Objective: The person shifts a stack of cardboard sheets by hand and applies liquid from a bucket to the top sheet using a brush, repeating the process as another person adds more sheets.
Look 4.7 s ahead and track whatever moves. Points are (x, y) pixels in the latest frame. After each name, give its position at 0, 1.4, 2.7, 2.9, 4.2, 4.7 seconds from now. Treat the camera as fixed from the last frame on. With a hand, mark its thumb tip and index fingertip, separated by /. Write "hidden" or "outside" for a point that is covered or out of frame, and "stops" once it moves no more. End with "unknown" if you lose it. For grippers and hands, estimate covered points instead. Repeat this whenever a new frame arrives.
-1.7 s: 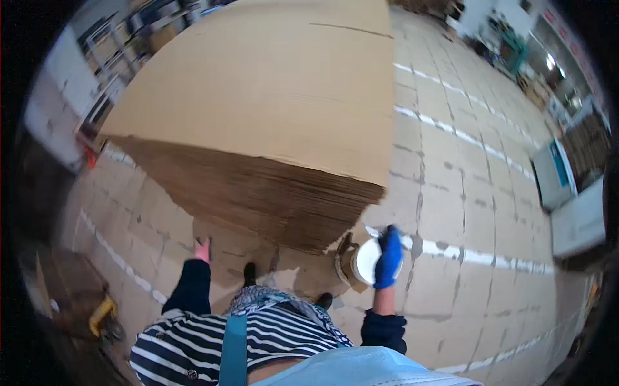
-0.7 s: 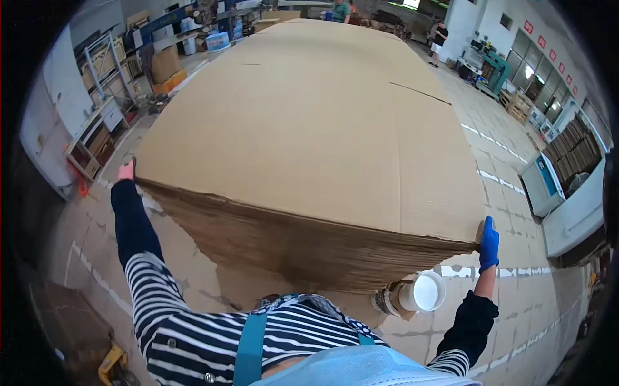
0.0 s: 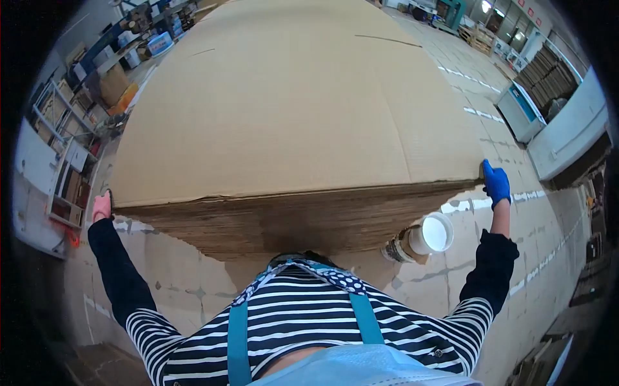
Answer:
stack of brown cardboard sheets: (295, 96) (276, 141) (265, 123) (303, 133) (320, 124) (317, 135)
left hand: (106, 190)/(103, 199) (110, 174)/(107, 180) (102, 190)/(101, 191) (100, 189)/(98, 188) (85, 187)/(87, 182) (103, 177)/(101, 184)
right hand: (486, 160)/(487, 177) (481, 148)/(484, 157) (484, 157)/(483, 151) (484, 152)/(485, 154) (501, 161)/(502, 159) (485, 149)/(487, 159)

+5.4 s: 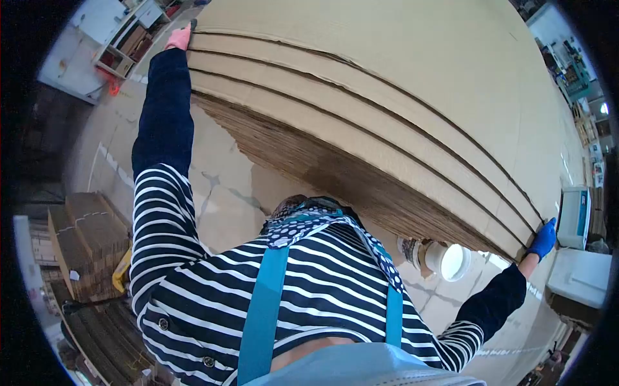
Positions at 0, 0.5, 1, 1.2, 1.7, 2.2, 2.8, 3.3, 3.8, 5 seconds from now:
stack of brown cardboard sheets: (382, 72) (380, 66) (412, 58) (409, 73) (440, 110) (450, 117) (422, 111) (410, 103) (438, 117) (418, 116)
left hand: (187, 26)/(181, 22) (194, 18)/(191, 23) (194, 20)/(189, 23) (189, 23)/(185, 24) (162, 50)/(156, 51) (150, 53)/(149, 51) (168, 43)/(165, 50) (161, 53)/(157, 53) (160, 45)/(154, 50) (160, 44)/(151, 51)
right hand: (553, 217)/(546, 224) (550, 218)/(544, 220) (548, 221)/(545, 226) (548, 220)/(545, 221) (537, 245)/(536, 255) (544, 252)/(542, 252) (544, 238)/(537, 247) (533, 257)/(537, 250) (543, 244)/(538, 247) (532, 261)/(538, 243)

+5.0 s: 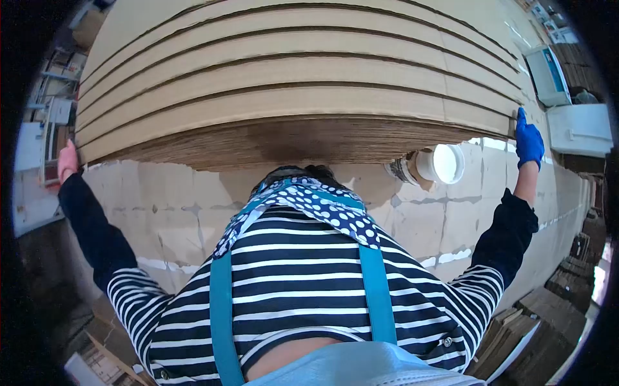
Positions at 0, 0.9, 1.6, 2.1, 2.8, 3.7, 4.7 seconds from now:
stack of brown cardboard sheets: (290, 43) (321, 40) (242, 21) (228, 14) (233, 4) (265, 16) (337, 30)
left hand: (70, 139)/(68, 149) (81, 130)/(81, 139) (88, 106)/(88, 107) (85, 106)/(86, 107) (88, 96)/(88, 97) (86, 89)/(87, 76) (79, 153)/(69, 151)
right hand: (525, 130)/(522, 109) (523, 103)/(519, 114) (516, 72)/(515, 77) (518, 68)/(516, 80) (511, 57)/(510, 62) (512, 51)/(511, 48) (526, 125)/(531, 118)

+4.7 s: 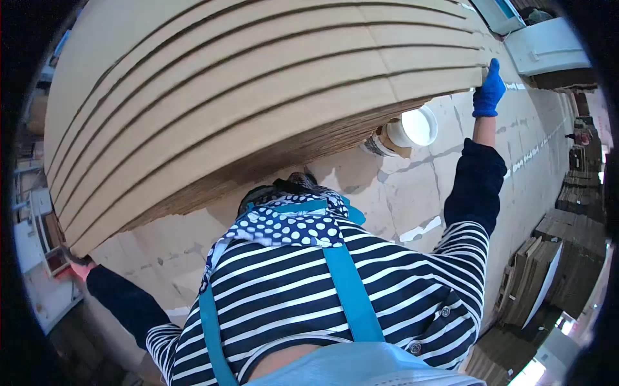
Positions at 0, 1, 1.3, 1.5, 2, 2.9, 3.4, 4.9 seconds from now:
stack of brown cardboard sheets: (247, 53) (242, 65) (232, 63) (229, 75) (186, 110) (232, 77) (231, 89) (187, 112)
left hand: (74, 246)/(64, 247) (66, 229)/(71, 237) (65, 225)/(69, 233) (66, 225)/(69, 231) (73, 240)/(71, 239) (71, 238)/(69, 244) (68, 230)/(70, 234) (73, 217)/(70, 213)
right hand: (485, 69)/(489, 60) (472, 46)/(475, 55) (472, 46)/(474, 51) (474, 44)/(473, 54) (478, 73)/(474, 60) (485, 55)/(476, 62) (475, 47)/(475, 55) (469, 29)/(462, 30)

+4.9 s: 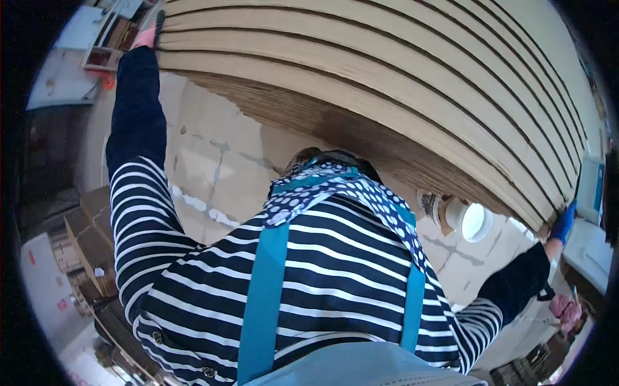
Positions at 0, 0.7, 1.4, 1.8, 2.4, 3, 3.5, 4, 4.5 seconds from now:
stack of brown cardboard sheets: (387, 53) (383, 45) (386, 52) (457, 81) (450, 80) (440, 84) (453, 81) (450, 87) (448, 79)
left hand: (160, 27)/(160, 21) (157, 31)/(158, 27) (132, 40)/(138, 28) (121, 46)/(131, 41) (134, 33)/(130, 46) (132, 39)/(124, 43) (121, 46)/(118, 53) (137, 34)/(138, 43) (143, 29)/(138, 39)
right hand: (573, 201)/(568, 195) (567, 203)/(561, 202) (551, 230)/(561, 220) (564, 233)/(563, 230) (568, 216)/(561, 222) (553, 230)/(554, 229) (555, 231)/(561, 230) (567, 210)/(557, 218) (569, 213)/(559, 217)

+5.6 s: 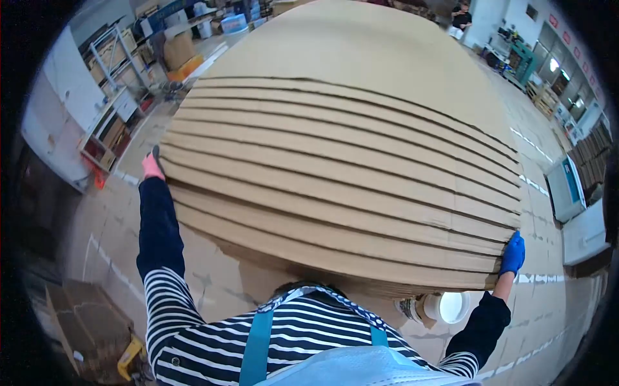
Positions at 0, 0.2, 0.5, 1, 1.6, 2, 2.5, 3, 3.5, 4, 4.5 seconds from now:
stack of brown cardboard sheets: (348, 125) (352, 116) (351, 111) (352, 119) (360, 121) (399, 172) (412, 177) (406, 178) (395, 165) (382, 199) (369, 213)
left hand: (154, 147)/(157, 147) (156, 149)/(156, 152) (160, 151)/(157, 153) (165, 152)/(162, 156) (166, 150)/(161, 156) (155, 188)/(150, 188) (156, 180)/(147, 182) (143, 169)/(139, 174) (143, 184)/(147, 181) (150, 174)/(143, 174) (148, 175)/(146, 174)
right hand: (520, 232)/(515, 239) (519, 229)/(516, 238) (520, 230)/(516, 240) (521, 225)/(514, 236) (521, 224)/(514, 236) (526, 265)/(510, 272) (512, 263)/(513, 271) (524, 262)/(517, 277) (517, 273)/(519, 268) (515, 254)/(512, 261) (517, 255)/(514, 260)

